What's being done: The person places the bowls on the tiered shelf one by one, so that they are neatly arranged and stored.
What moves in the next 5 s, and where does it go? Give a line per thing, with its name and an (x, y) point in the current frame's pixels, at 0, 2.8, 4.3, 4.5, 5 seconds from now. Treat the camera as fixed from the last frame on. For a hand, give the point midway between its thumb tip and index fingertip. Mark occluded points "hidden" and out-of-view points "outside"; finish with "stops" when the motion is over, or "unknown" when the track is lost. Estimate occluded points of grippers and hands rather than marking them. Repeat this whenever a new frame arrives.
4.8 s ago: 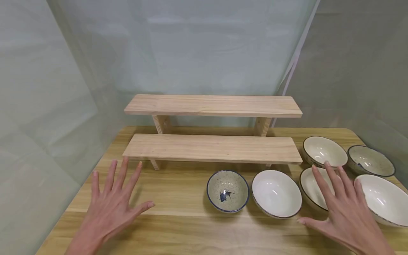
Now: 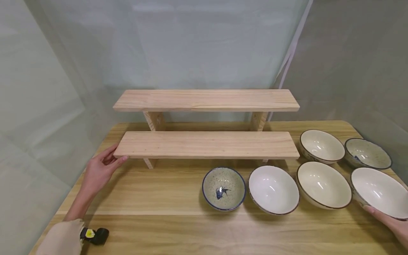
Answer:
white bowl with red pattern: hidden hidden (336, 159) (329, 157) (319, 151)

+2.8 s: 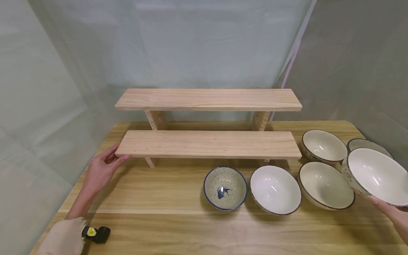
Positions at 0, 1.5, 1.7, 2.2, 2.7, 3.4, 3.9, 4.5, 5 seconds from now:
white bowl with red pattern: hidden (338, 160) (332, 158) (321, 151) (310, 147) (293, 139) (284, 130) (271, 124) (264, 121)

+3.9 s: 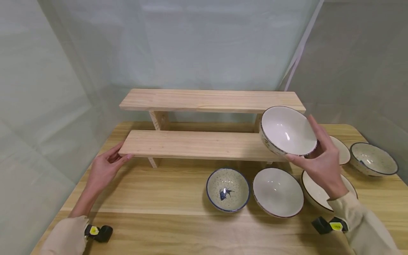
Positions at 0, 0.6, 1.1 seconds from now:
white bowl with red pattern: (288, 132) (275, 127) (268, 123)
right hand: (292, 137) (279, 130) (271, 125)

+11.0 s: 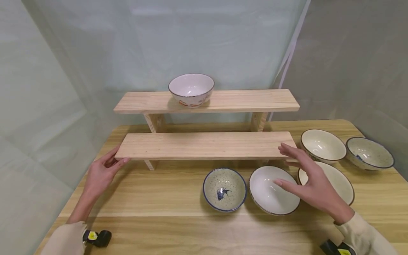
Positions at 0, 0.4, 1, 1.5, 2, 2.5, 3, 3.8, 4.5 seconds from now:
right hand: (272, 164) (283, 171) (297, 180) (309, 182) (322, 184) (330, 185) (335, 186) (332, 188) (330, 190)

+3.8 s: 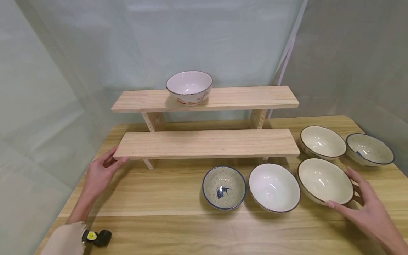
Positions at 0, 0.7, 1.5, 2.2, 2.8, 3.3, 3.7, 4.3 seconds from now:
cream bowl with brown rim: (324, 183) (325, 183) (324, 183) (324, 183) (326, 182) (329, 180) (329, 178) (328, 174)

